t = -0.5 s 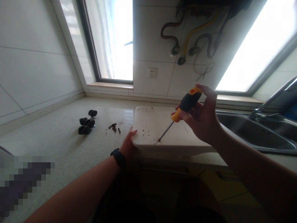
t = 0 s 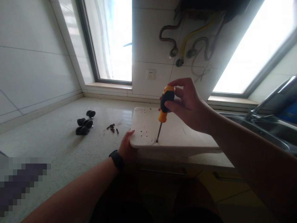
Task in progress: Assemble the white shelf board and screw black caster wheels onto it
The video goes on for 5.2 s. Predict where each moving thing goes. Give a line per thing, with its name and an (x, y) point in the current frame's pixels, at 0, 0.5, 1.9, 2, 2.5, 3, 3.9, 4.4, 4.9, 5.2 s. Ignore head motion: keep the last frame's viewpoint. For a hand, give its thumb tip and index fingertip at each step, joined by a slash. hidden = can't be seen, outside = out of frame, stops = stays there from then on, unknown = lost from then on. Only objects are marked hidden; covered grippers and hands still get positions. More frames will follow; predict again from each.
orange and black screwdriver: (164, 110) (166, 109) (166, 112) (165, 112) (167, 114) (168, 113) (170, 115) (171, 115) (170, 115) (169, 114)
left hand: (136, 131)/(141, 129) (135, 130)/(147, 130) stops
right hand: (167, 105)/(167, 85) (168, 97)/(160, 88) (166, 101)/(155, 91) (165, 103)/(156, 90) (170, 109)/(157, 89) (173, 96)/(162, 85) (165, 106)/(165, 96) (163, 104)/(172, 101) (162, 102)/(171, 102) (167, 103)/(159, 90)

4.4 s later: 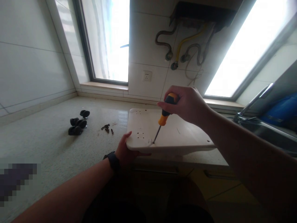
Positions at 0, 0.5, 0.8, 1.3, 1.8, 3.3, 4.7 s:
orange and black screwdriver: (164, 116) (163, 116) (162, 114) (163, 115) (161, 114) (158, 115) (176, 104)
right hand: (157, 105)/(165, 103) (155, 103)/(164, 104) (160, 104)/(153, 92) (160, 107)/(157, 97) (154, 107)/(157, 91) (159, 107)/(152, 87) (174, 88)/(180, 79)

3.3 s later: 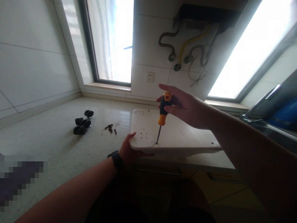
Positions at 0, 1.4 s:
orange and black screwdriver: (163, 115) (180, 105)
right hand: (164, 108)/(157, 88) (179, 89)/(184, 80)

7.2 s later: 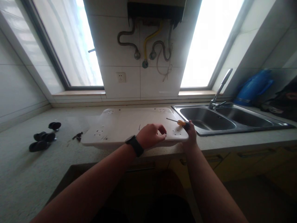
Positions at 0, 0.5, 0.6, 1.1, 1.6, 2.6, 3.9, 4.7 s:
white shelf board: hidden hidden hidden (139, 126) (135, 126) (127, 127) (127, 128) (121, 127)
orange and black screwdriver: hidden hidden hidden (179, 123) (179, 125) hidden (122, 117) (126, 118)
small dark screw: (165, 134) (165, 136) (165, 136) (165, 136) (165, 136) (165, 136) (136, 146) (136, 145)
left hand: (167, 136)/(166, 135) (161, 152)/(164, 152) (156, 164)/(158, 163) (126, 166)/(133, 164) (123, 164)/(132, 159) (123, 161)/(132, 148) (123, 160)/(132, 149) (135, 136)/(134, 133)

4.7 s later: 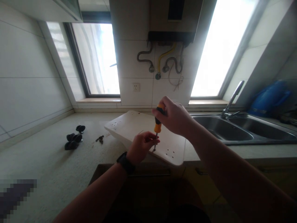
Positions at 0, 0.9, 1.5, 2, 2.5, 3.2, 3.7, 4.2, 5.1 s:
orange and black screwdriver: (158, 125) (159, 125) (154, 125) (157, 126) (158, 125) (157, 124) (159, 125) (161, 124) (186, 134)
left hand: (160, 140)/(158, 138) (160, 143)/(162, 140) (158, 141)/(159, 140) (159, 141)/(156, 142) (160, 142)/(159, 140) (159, 142)/(159, 140) (158, 142)/(161, 140) (158, 142)/(162, 140) (144, 135)/(146, 129)
right hand: (152, 112)/(158, 108) (155, 116)/(153, 106) (152, 120)/(150, 104) (152, 119)/(156, 106) (151, 120)/(158, 107) (153, 116)/(161, 106) (156, 116)/(157, 106) (156, 113)/(162, 108) unknown

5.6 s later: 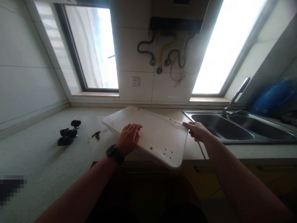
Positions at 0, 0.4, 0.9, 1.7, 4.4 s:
white shelf board: (148, 130) (152, 133) (148, 136) (139, 136) (161, 129)
orange and black screwdriver: (196, 136) (204, 151) (200, 171) (183, 146) hidden
left hand: (139, 131)/(142, 129) (130, 126)/(132, 123) (128, 124)/(130, 121) (124, 173)/(147, 147) (94, 136)/(97, 135)
right hand: (182, 123)/(188, 128) (191, 138)/(197, 144) (186, 164)/(187, 161) (176, 130)/(177, 133) unknown

